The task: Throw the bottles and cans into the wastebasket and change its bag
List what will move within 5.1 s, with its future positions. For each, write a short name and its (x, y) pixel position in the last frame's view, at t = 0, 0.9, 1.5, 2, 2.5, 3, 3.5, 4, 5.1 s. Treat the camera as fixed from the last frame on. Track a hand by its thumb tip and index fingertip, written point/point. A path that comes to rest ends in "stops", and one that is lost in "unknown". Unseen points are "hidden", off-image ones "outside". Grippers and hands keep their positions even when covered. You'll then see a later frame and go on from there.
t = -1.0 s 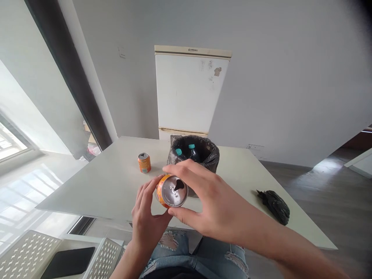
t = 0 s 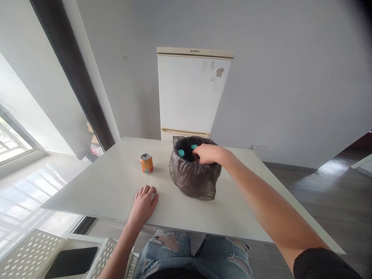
orange soda can: (147, 164) (145, 160) (144, 158) (202, 138) (197, 156) (191, 160) stops
filled translucent black trash bag: (194, 172) (194, 172) (194, 172) (194, 172) (194, 172) (194, 172) (194, 172) (206, 163) (203, 156)
left hand: (155, 194)/(156, 195) (153, 197)/(157, 192) (154, 195)/(156, 194) (155, 194)/(156, 195) (155, 194)/(155, 195) (155, 194)/(156, 195) (163, 187)/(165, 191) (163, 165)/(164, 170) (179, 152)/(177, 142)
right hand: (200, 166)/(199, 163) (136, 166)/(139, 157) (141, 160)/(146, 152) (207, 136)/(216, 121) (198, 162)/(199, 151) (197, 160)/(192, 150) (241, 171)/(235, 174) (255, 177)/(247, 168) (240, 136)/(238, 137)

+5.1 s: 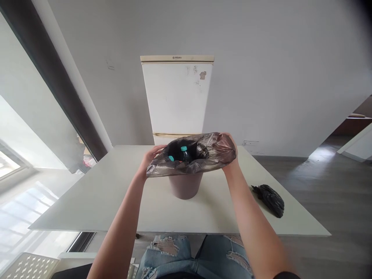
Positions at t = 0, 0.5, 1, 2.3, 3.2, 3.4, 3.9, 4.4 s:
filled translucent black trash bag: (191, 157) (192, 161) (195, 162) (194, 165) (189, 165) (194, 161) (187, 153) (189, 155)
left hand: (167, 157)/(166, 146) (158, 150)/(164, 157) (150, 146)/(149, 152) (169, 147)/(168, 147) (166, 174)/(160, 152) (173, 161)/(170, 154) (146, 141)/(149, 145) (180, 144)/(183, 145)
right hand: (223, 135)/(222, 136) (226, 144)/(226, 149) (248, 146)/(240, 150) (205, 146)/(203, 148) (217, 164)/(212, 148) (228, 146)/(222, 149) (232, 139)/(228, 141) (204, 145)/(199, 132)

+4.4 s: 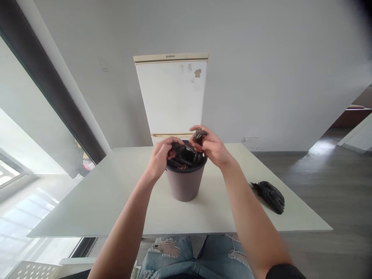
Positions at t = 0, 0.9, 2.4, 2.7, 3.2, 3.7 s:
left hand: (174, 145)/(178, 146) (184, 144)/(187, 142) (164, 140)/(165, 141) (159, 143)/(160, 143) (182, 140)/(183, 139) (150, 157)/(147, 169)
right hand: (199, 145)/(193, 133) (187, 151)/(190, 145) (202, 149)/(204, 155) (207, 151)/(210, 156) (178, 161)/(181, 157) (183, 130)/(183, 138)

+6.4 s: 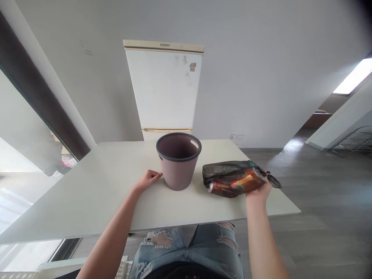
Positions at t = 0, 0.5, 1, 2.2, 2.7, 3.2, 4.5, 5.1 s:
filled translucent black trash bag: hidden (234, 181) (238, 196) stops
empty black trash bag: (271, 187) (271, 187) (268, 187) (322, 206) (256, 224) (209, 237) (169, 226) (171, 234)
left hand: (162, 174)/(151, 179) (161, 172)/(150, 177) (162, 173)/(151, 178) (162, 172)/(153, 180) (121, 175)/(132, 178) (181, 220)/(187, 227) (139, 201)/(137, 205) (141, 204)/(144, 207)

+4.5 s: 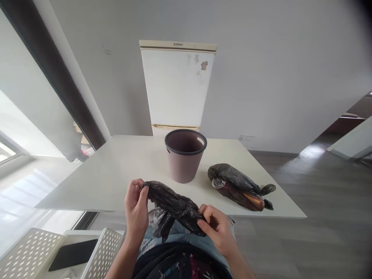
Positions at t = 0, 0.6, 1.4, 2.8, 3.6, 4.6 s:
empty black trash bag: (172, 206) (174, 208) (171, 197) (186, 201) (201, 211) (168, 189)
left hand: (147, 184)/(145, 187) (150, 184)/(152, 188) (147, 162)/(152, 165) (146, 171)/(144, 172) (169, 193)/(168, 173) (157, 180)/(160, 172)
right hand: (200, 220)/(209, 226) (197, 222)/(190, 209) (213, 229)/(199, 220) (229, 180)/(231, 178) (236, 190)/(224, 167) (182, 202)/(183, 199)

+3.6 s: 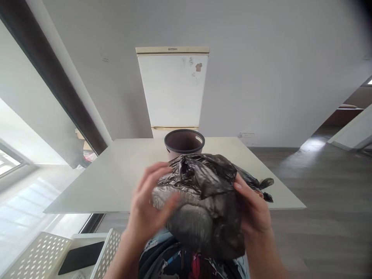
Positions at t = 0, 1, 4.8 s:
empty black trash bag: (201, 203) (170, 185) (188, 157)
left hand: (171, 189)/(170, 170) (159, 178)/(162, 171) (181, 189)/(194, 174)
right hand: (232, 182)/(221, 162) (184, 197)/(184, 194) (174, 143)/(176, 139)

